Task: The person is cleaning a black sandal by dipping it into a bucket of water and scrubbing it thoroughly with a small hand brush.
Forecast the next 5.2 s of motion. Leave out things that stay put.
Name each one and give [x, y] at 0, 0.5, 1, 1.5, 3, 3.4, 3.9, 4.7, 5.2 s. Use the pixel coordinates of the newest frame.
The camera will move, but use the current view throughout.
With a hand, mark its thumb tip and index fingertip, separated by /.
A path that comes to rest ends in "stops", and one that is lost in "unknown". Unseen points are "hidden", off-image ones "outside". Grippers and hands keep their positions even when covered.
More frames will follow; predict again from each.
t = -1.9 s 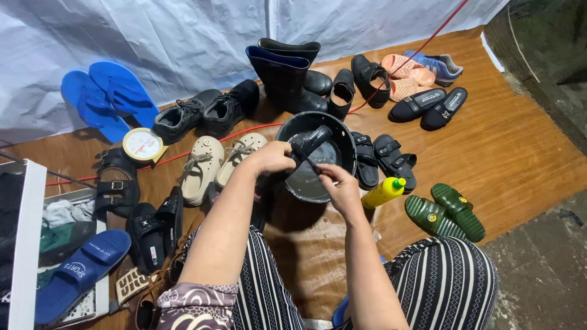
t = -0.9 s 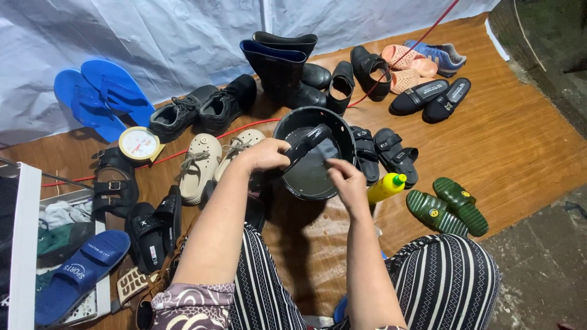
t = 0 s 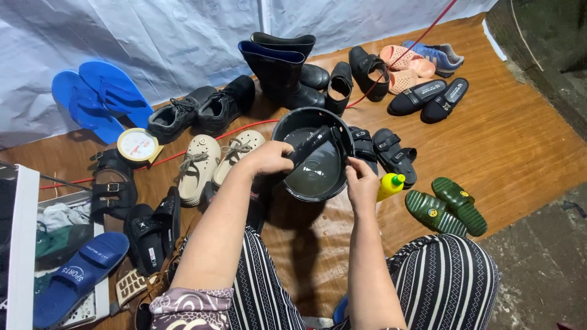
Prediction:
black sandal: [301, 150] [292, 144] [290, 146] [292, 130] [283, 160] [290, 157] [292, 158] [295, 158] [289, 156]
small black hand brush: [341, 148] [317, 152] [323, 148] [319, 154] [302, 161] [313, 157] [320, 160] [317, 164] [312, 169]
left hand: [291, 170]/[287, 168] [284, 128]/[283, 130] [266, 129]/[285, 128] [253, 133]/[285, 136] [255, 157]/[274, 152] [262, 151]/[281, 150] stops
right hand: [349, 169]/[348, 159] [326, 174]/[323, 165] [325, 169]/[324, 158] [325, 175]/[324, 164] [309, 184]/[307, 172] [320, 182]/[320, 169] [327, 186]/[325, 174] [327, 184]/[325, 172] [317, 185]/[317, 175]

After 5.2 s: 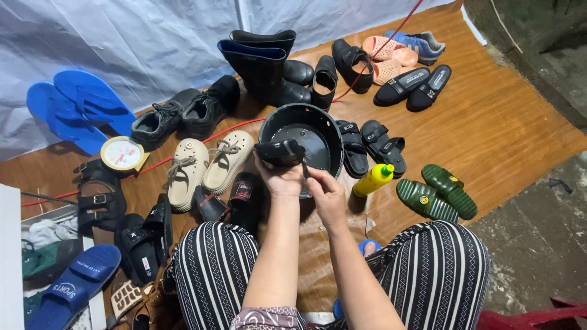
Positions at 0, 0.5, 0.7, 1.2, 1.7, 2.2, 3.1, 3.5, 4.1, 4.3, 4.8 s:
black sandal: [279, 152] [278, 151] [282, 152] [278, 153] [277, 152] [279, 150] [304, 139] [316, 135] [299, 151] [293, 151] [286, 153]
small black hand brush: [303, 164] [313, 154] [318, 155] [311, 161] [306, 147] [308, 152] [338, 137] [349, 142] [349, 145] [330, 152] [331, 153]
left hand: [254, 147]/[269, 144] [255, 151]/[268, 152] [255, 150]/[268, 151] [253, 152]/[268, 149] [250, 148]/[266, 145] [254, 152]/[270, 148] [274, 140]/[295, 138] [281, 134]/[304, 126] [298, 151]/[313, 152] [297, 149]/[311, 153] [308, 153]/[316, 165]
right hand: [309, 180]/[308, 169] [319, 176]/[318, 167] [324, 176]/[324, 166] [321, 167]/[322, 168] [317, 171]/[314, 157] [317, 175]/[314, 163] [343, 164]/[346, 149] [348, 167]/[352, 154] [349, 167]/[351, 154] [332, 172]/[333, 158] [335, 171]/[334, 159]

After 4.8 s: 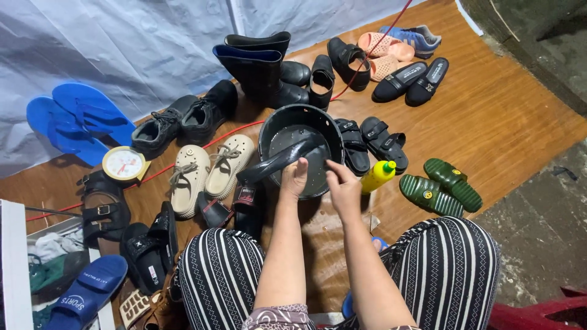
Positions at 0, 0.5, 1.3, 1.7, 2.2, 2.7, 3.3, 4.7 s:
black sandal: [280, 159] [280, 160] [298, 159] [282, 152] [268, 157] [258, 149] stops
small black hand brush: [324, 156] [326, 149] [329, 149] [315, 146] [304, 154] [289, 161] [303, 154] [309, 150]
left hand: [301, 157]/[311, 168] [282, 161]/[299, 166] [273, 145]/[304, 130] [276, 108]/[315, 122] [259, 107]/[291, 118] [240, 101]/[282, 114] [244, 103]/[288, 122] [266, 99]/[282, 119]
right hand: [329, 174]/[326, 162] [335, 173]/[332, 163] [332, 173]/[332, 164] [318, 171]/[319, 159] [307, 177]/[308, 166] [294, 181]/[294, 169] [307, 177]/[308, 166] [313, 174]/[314, 162]

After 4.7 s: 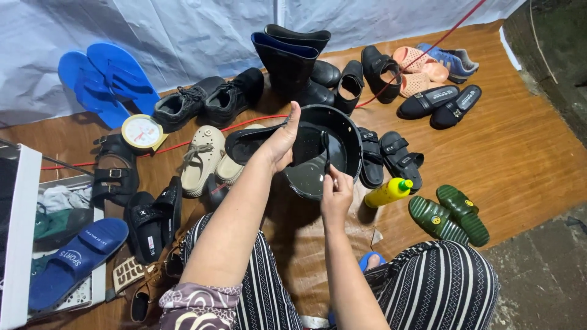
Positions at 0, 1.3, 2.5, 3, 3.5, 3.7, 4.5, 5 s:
small black hand brush: [327, 152] [304, 155] [299, 165] [308, 158] [321, 155] [328, 155] [305, 153] [321, 153]
left hand: [297, 93]/[306, 116] [287, 94]/[310, 113] [274, 93]/[308, 116] [286, 95]/[314, 118] [297, 93]/[301, 119] [294, 97]/[292, 122] [292, 93]/[298, 119] [286, 91]/[303, 117]
right hand: [326, 177]/[329, 164] [307, 181]/[308, 167] [300, 186]/[302, 173] [311, 181]/[313, 168] [321, 178]/[324, 167] [330, 178]/[333, 165] [308, 174]/[309, 160] [320, 179]/[321, 167]

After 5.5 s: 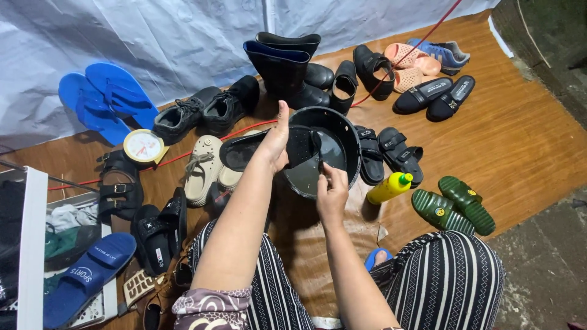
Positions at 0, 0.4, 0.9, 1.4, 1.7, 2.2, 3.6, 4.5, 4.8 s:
small black hand brush: [318, 151] [319, 150] [304, 155] [301, 161] [314, 157] [327, 153] [305, 156] [324, 153] [319, 152]
left hand: [282, 91]/[298, 117] [291, 99]/[292, 122] [271, 92]/[295, 115] [269, 94]/[303, 114] [267, 92]/[304, 112] [283, 94]/[305, 116] [280, 93]/[307, 116] [284, 95]/[312, 116] [300, 100]/[302, 122]
right hand: [321, 176]/[322, 164] [323, 176]/[324, 163] [312, 181]/[311, 167] [304, 184]/[304, 170] [315, 181]/[316, 169] [326, 177]/[329, 163] [310, 180]/[310, 165] [324, 178]/[325, 165] [322, 177]/[324, 164]

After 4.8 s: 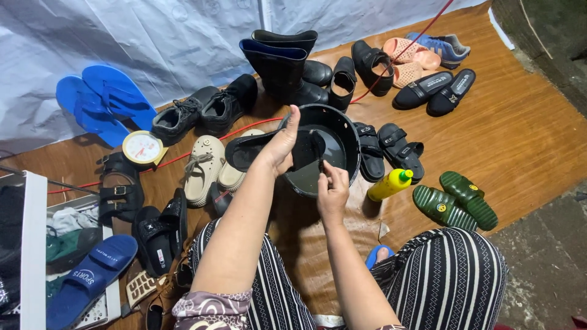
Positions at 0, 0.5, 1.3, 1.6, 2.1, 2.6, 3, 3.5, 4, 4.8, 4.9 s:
black sandal: [277, 150] [271, 145] [271, 131] [284, 139] [279, 141] [275, 142] [276, 144] [278, 144] [279, 144] [270, 136] [267, 136]
small black hand brush: [317, 150] [318, 152] [326, 143] [338, 143] [330, 149] [320, 153] [303, 156] [322, 151] [331, 152] [318, 162] [303, 170]
left hand: [296, 98]/[300, 120] [263, 95]/[306, 115] [306, 120]/[315, 134] [332, 148]/[311, 148] [304, 165]/[301, 155] [294, 162]/[292, 154] [303, 160]/[301, 156] [304, 160]/[302, 161] [311, 164]/[305, 157] [299, 162]/[300, 140] [298, 162]/[298, 141]
right hand: [322, 175]/[323, 162] [320, 178]/[321, 165] [328, 173]/[330, 157] [337, 171]/[341, 159] [334, 176]/[334, 161] [327, 177]/[325, 164] [309, 178]/[308, 164] [326, 177]/[327, 164] [334, 178]/[334, 166] [317, 168]/[326, 163] [315, 175]/[316, 175]

